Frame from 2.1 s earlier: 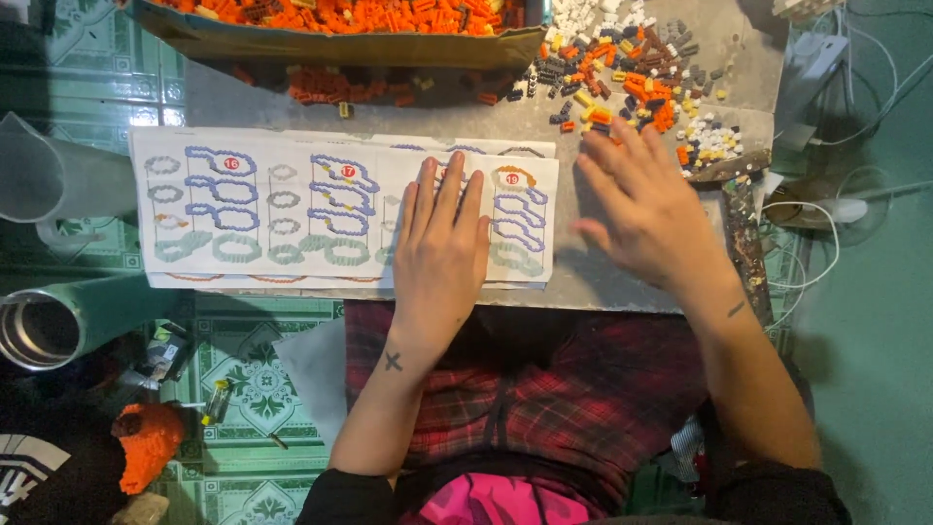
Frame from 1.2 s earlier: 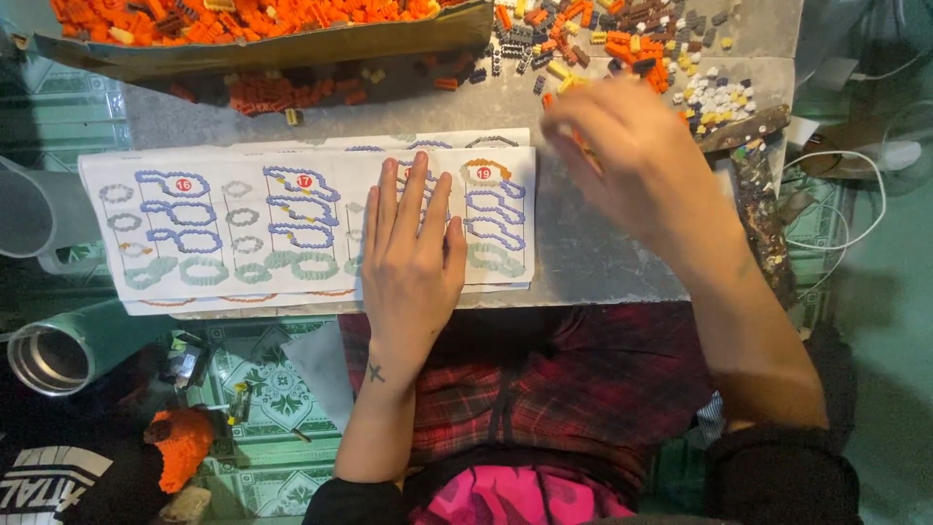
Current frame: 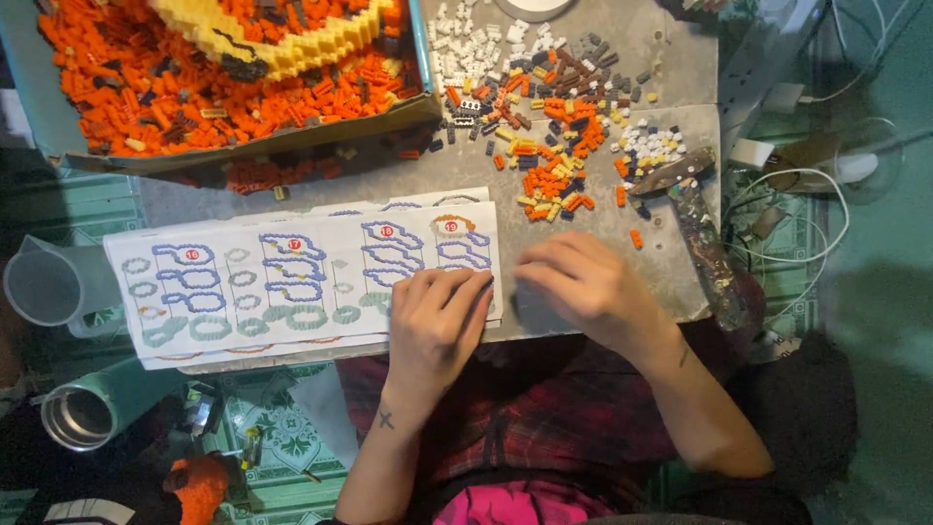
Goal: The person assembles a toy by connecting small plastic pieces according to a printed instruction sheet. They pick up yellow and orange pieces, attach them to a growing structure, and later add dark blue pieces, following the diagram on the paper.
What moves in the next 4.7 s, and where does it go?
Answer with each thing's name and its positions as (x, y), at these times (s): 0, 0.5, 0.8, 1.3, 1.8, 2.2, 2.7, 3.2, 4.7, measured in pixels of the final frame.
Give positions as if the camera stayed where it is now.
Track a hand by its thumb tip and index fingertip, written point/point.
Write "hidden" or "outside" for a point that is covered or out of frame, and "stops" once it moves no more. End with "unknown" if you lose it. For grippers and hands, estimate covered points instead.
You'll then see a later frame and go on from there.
dark blue brick assembly: hidden hidden hidden hidden (461, 295) (477, 304) stops
left hand: (489, 288)/(489, 276) (492, 284)/(492, 271) (488, 293)/(486, 271) (471, 306)/(479, 277) (466, 302)/(463, 288) (479, 312)/(477, 304) stops
right hand: (522, 266)/(516, 270) (594, 215)/(592, 212) (571, 163)/(563, 147) (572, 156)/(572, 146) (508, 299)/(510, 288) (497, 301)/(499, 294) (491, 303)/(495, 301) stops

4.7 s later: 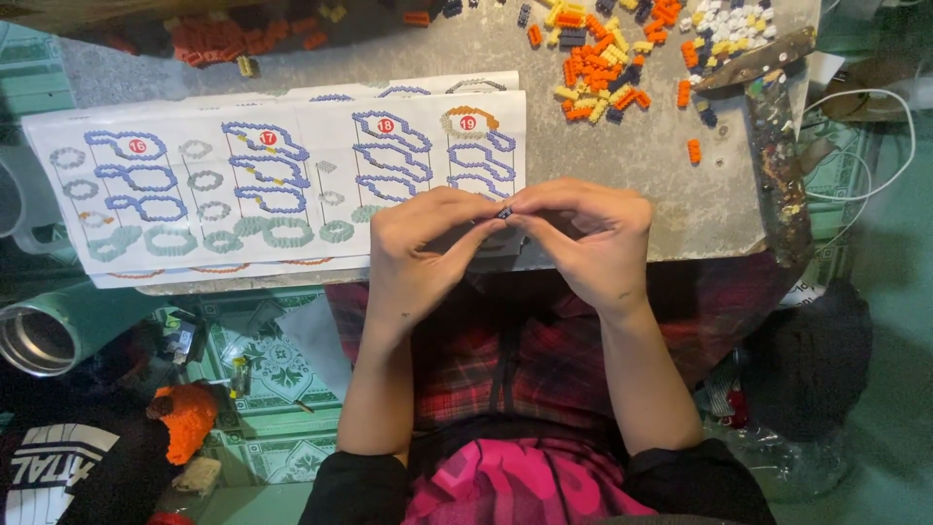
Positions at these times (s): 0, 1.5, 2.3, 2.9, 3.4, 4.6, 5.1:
dark blue brick assembly: (504, 213) (511, 200) (512, 199) stops
small dark blue brick: hidden (585, 155) (553, 174) (516, 196) (513, 196) hidden hidden
left hand: (501, 222)/(505, 211) (520, 205)/(506, 188) (511, 202)/(507, 202) (512, 201)/(507, 197) (511, 201)/(506, 197) (499, 216)/(505, 194) (498, 222)/(510, 191)
right hand: (513, 217)/(519, 213) (604, 163)/(613, 141) (571, 162)/(559, 172) (536, 181)/(528, 195) (523, 187)/(518, 193) (543, 223)/(519, 199) (640, 74)/(635, 53)

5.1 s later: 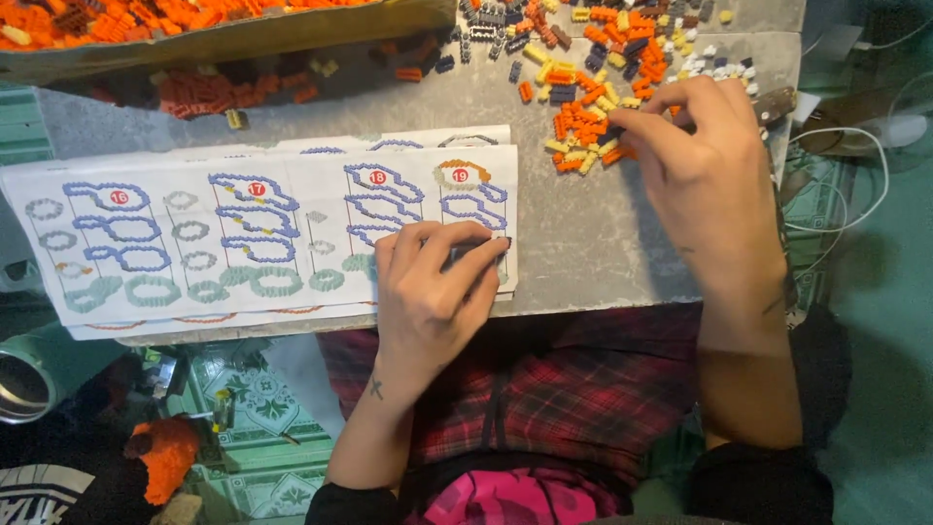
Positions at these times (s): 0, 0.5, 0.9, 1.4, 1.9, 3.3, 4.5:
small dark blue brick: hidden hidden (553, 232) (504, 239) (500, 238) hidden hidden
left hand: (490, 269)/(502, 241) (483, 264)/(492, 241) (482, 264)/(490, 244) (490, 259)/(490, 242) (489, 259)/(491, 239) outside (472, 264)/(479, 245)
right hand: (623, 129)/(617, 110) (584, 233)/(565, 211) (567, 251)/(559, 234) (520, 250)/(512, 241) (517, 259)/(503, 242) (521, 250)/(519, 227) (517, 261)/(517, 241)

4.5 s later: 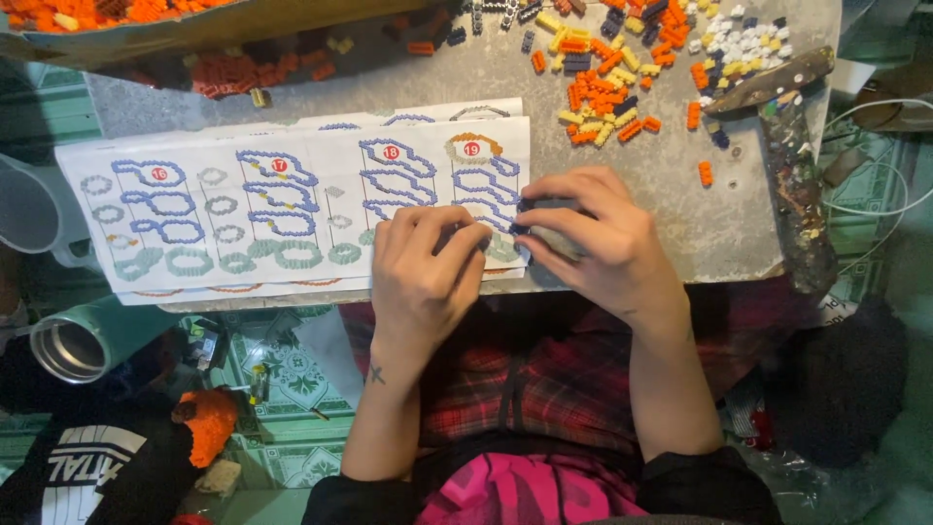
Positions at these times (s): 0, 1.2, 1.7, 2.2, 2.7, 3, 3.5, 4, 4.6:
dark blue brick assembly: (520, 222) (540, 211) (524, 218) (512, 221) (507, 225) (505, 222) (500, 219) (501, 224) (501, 227)
left hand: (479, 245)/(485, 226) (578, 57)/(574, 51) (481, 211)/(498, 195) (485, 223)/(500, 201) (498, 213)/(494, 197) (497, 218)/(492, 212) (497, 221)/(494, 216) stops
right hand: (523, 243)/(522, 222) (552, 230)/(535, 222) (540, 220)/(528, 212) (528, 230)/(517, 223) (523, 221)/(512, 220) (519, 225)/(514, 225) (518, 223)/(516, 226) (520, 225)/(518, 228) (511, 225)/(514, 232)

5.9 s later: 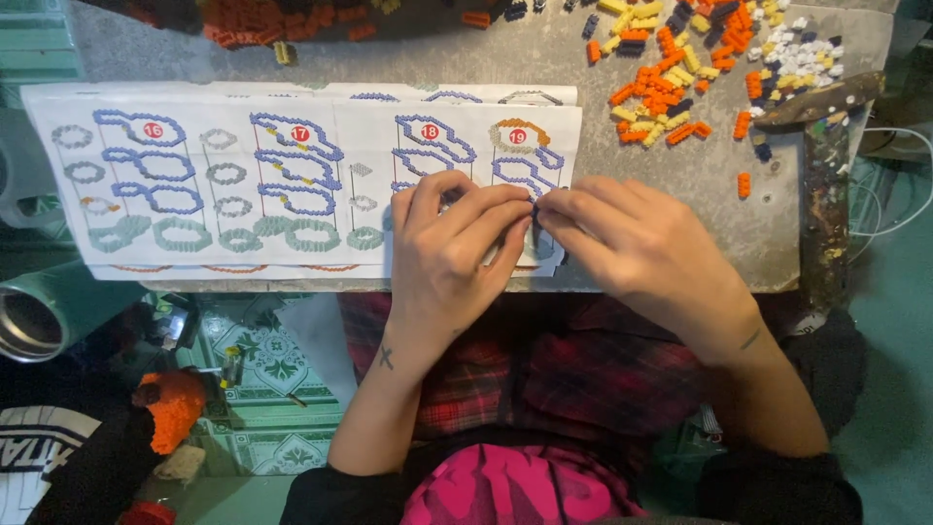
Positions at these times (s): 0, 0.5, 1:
dark blue brick assembly: (534, 209) (558, 216) (563, 205)
left hand: (520, 220)/(527, 199) (520, 216)/(531, 215) (587, 499)/(600, 497)
right hand: (562, 230)/(552, 215) (575, 216)/(572, 210) (569, 213)/(562, 210)

